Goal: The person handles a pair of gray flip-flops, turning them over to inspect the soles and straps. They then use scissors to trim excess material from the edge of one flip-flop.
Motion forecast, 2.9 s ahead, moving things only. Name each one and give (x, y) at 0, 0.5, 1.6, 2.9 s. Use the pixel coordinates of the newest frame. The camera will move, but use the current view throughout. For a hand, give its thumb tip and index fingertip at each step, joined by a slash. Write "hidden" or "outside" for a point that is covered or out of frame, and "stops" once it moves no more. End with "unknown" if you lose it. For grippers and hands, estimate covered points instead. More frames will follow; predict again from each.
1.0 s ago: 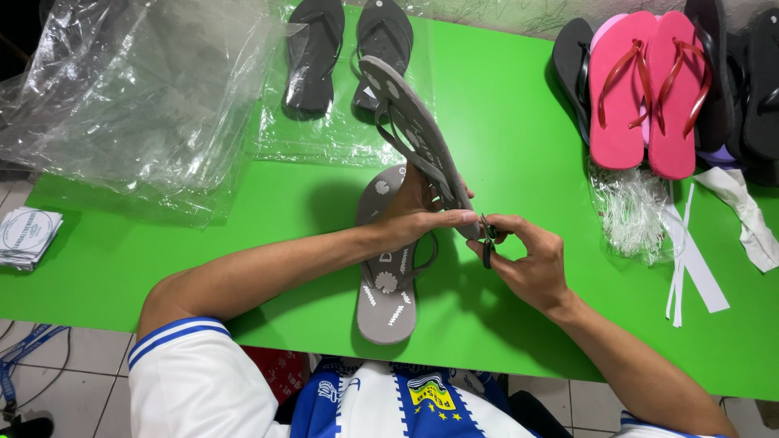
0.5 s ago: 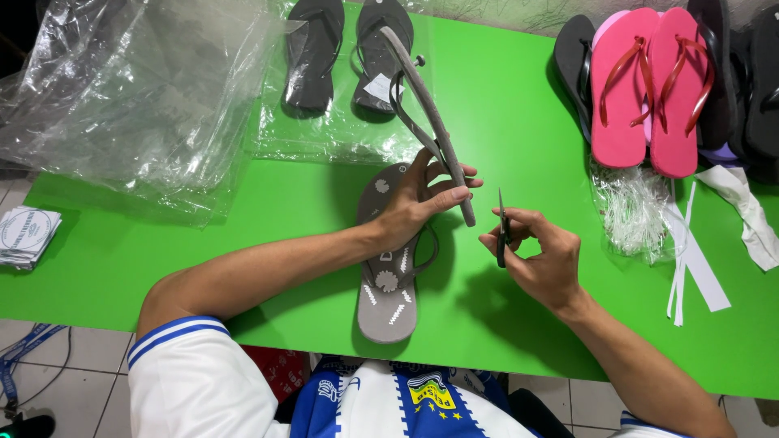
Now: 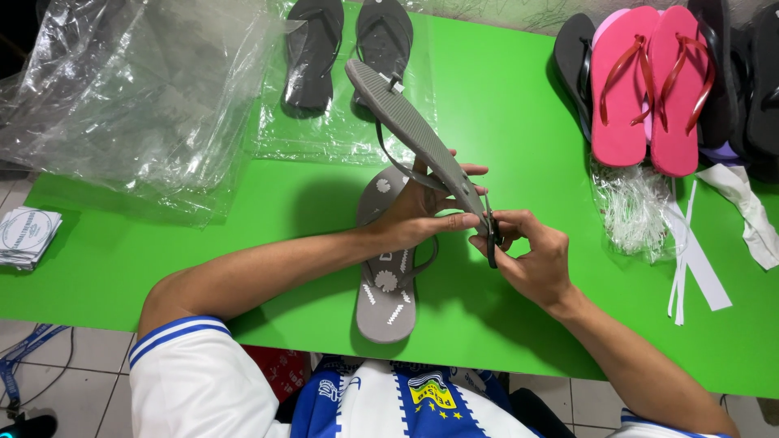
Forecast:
gray flip-flop: (420, 139) (427, 117) (435, 116) (442, 123)
left hand: (477, 221)/(460, 150) (465, 189)/(451, 140) (476, 208)/(453, 137) (480, 221)/(460, 141)
right hand: (477, 236)/(488, 217) (475, 252)/(487, 229) stops

